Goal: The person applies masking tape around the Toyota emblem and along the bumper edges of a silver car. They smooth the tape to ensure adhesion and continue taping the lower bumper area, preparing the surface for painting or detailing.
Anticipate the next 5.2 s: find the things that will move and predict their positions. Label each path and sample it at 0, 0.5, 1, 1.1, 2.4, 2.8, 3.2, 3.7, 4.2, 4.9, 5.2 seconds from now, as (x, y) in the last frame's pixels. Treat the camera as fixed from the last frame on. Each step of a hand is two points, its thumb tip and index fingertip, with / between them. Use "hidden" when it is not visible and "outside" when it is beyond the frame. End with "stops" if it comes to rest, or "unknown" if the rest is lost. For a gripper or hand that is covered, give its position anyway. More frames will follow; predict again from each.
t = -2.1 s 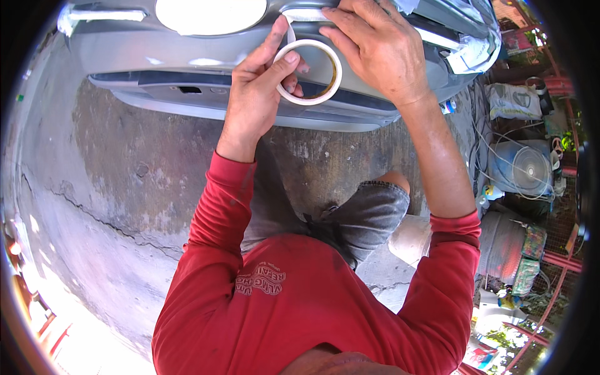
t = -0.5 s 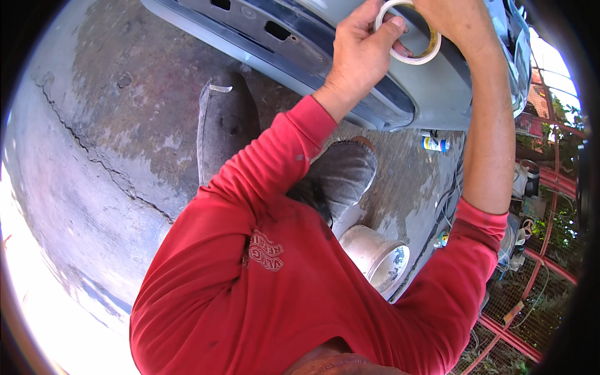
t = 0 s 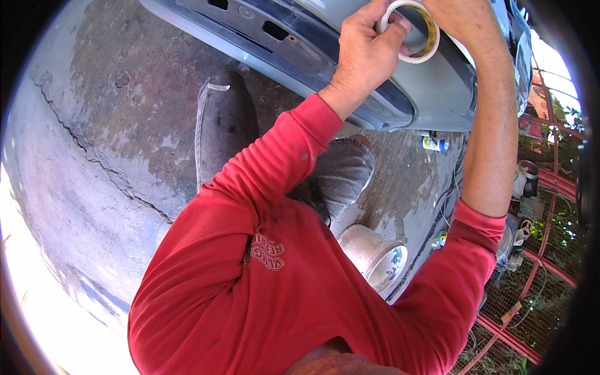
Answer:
roll of masking tape: (410, 31) (412, 34) (418, 37) (400, 42) (409, 80) (439, 69) (444, 70) (451, 94) (456, 83) (466, 83) (469, 88)
left hand: (402, 23)/outside (410, 24)/outside (415, 29)/outside (382, 32)/(376, 7) (406, 64)/(410, 44) (436, 70)/(435, 63) (440, 68)/(439, 56) (437, 103)/(440, 91) (458, 72)/(452, 47) (421, 19)/(418, 6) outside
right hand: outside outside outside outside (402, 1)/outside (392, 3)/outside (415, 10)/outside (417, 14)/(417, 2) (465, 111)/(475, 101) (450, 93)/(457, 92) (453, 92)/(462, 94)

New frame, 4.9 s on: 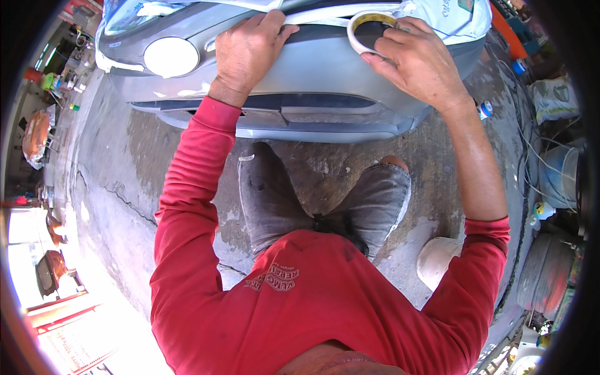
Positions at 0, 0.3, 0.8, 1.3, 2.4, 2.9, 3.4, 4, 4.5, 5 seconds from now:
roll of masking tape: (374, 34) (384, 34) (441, 33) hidden hidden hidden (469, 139) (329, 198) stops
left hand: (292, 29)/(275, 26) (260, 37)/(246, 34) (313, 25)/(293, 22) (344, 20)/(326, 14) (387, 4)/(380, 2) (391, 4)/(386, 2) (388, 4)/(383, 2) (408, 46)/(409, 10) (357, 22)/(374, 8) (254, 76)/(239, 51)
right hand: (367, 59)/(381, 49) (372, 54)/(389, 46) (415, 44)/(433, 37) (413, 19)/(436, 22) (412, 18)/(426, 14) (421, 16)/(421, 15) (451, 118)/(456, 121) (314, 182)/(319, 187) stops

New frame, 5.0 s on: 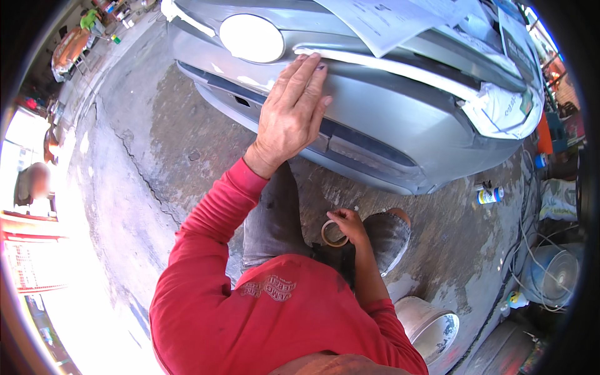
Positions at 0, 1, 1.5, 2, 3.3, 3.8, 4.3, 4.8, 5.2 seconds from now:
roll of masking tape: (336, 232) (337, 233) (330, 232) (323, 230) (371, 196) (421, 148) (440, 133) (430, 83) (424, 77)
left hand: (328, 98)/(327, 69) (308, 67)/(307, 49) (391, 104)/(374, 61) (465, 127)/(471, 95) (439, 154)/(440, 129) (415, 172)/(414, 153) (434, 153)/(452, 134) (447, 87)/(464, 84) (450, 80)/(459, 66)
right hand: (328, 212)/(331, 219) (335, 210)/(335, 219) (326, 210)/(329, 217) (314, 209)/(318, 214) (384, 191)/(381, 186) (438, 155)/(441, 146) (463, 139)/(459, 136) (496, 89)/(495, 93) (501, 91)/(499, 93)

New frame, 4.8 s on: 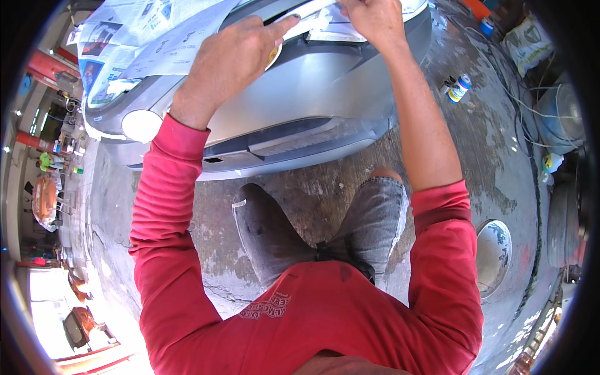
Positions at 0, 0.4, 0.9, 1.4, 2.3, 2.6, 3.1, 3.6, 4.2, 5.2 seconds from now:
roll of masking tape: (262, 53) (265, 50) (271, 46) (260, 43) (262, 50) (265, 50) (261, 56) (267, 51) (234, 89) (234, 82)
left hand: (278, 41)/(292, 23) (282, 31)/(289, 11) (290, 20)/(303, 8) (281, 14)/(292, 5) (283, 20)/(286, 25) (284, 22)/(297, 12) (278, 31)/(272, 33) (279, 30)/(276, 29) (254, 46)/(255, 42) (254, 46)/(255, 46)
right hand: outside outside outside (346, 7)/outside (335, 15)/(324, 4) (334, 14)/(330, 4) (323, 16)/(329, 9) (329, 16)/(334, 10) (325, 11)/(337, 6) (310, 6)/(330, 1)

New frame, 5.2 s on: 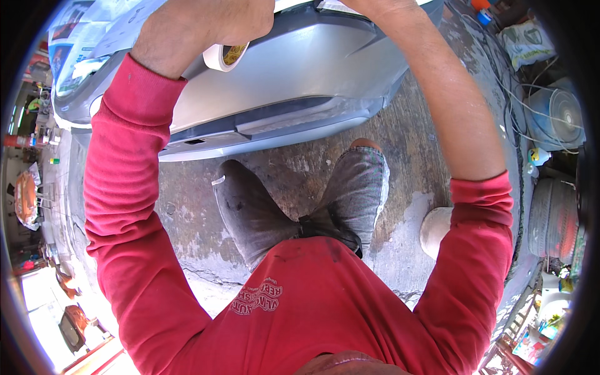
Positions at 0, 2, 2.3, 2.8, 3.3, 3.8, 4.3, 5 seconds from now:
roll of masking tape: (226, 51) (195, 61) (167, 160) (250, 93) (237, 90) (228, 90) (226, 101) (227, 103)
left hand: (256, 7)/(255, 8) (215, 21)/(217, 17) (174, 150)/(180, 132) (251, 54)/(228, 16) (247, 49)/(227, 13) (235, 51)/(219, 15) (239, 59)/(228, 20) (239, 67)/(231, 27)
right hand: outside outside outside (310, 9)/outside (265, 25)/outside (235, 30)/outside outside outside

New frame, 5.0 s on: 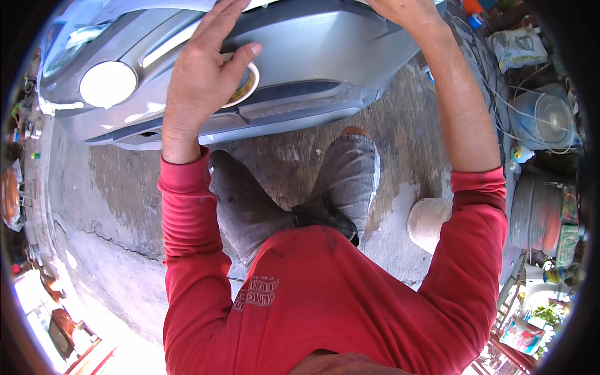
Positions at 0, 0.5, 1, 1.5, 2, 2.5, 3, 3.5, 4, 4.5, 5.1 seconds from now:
roll of masking tape: (233, 82) (232, 84) (230, 84) (233, 81) (231, 79) (233, 81) (269, 140) (294, 206) (254, 145) (298, 106) (265, 113)
left hand: (249, 44)/(246, 4) (248, 44)/(245, 1) (247, 47)/(247, 4) (254, 47)/(251, 2) (254, 49)/(252, 3) (258, 48)/(251, 2) (285, 108)/(279, 94) (309, 196)/(308, 187) (251, 149)/(257, 123) (301, 124)/(316, 95) (285, 144)/(306, 111)
right hand: outside outside outside outside outside outside (354, 5)/outside (331, 11)/(342, 15) (280, 134)/(282, 129) (318, 120)/(313, 114) (303, 126)/(302, 114)

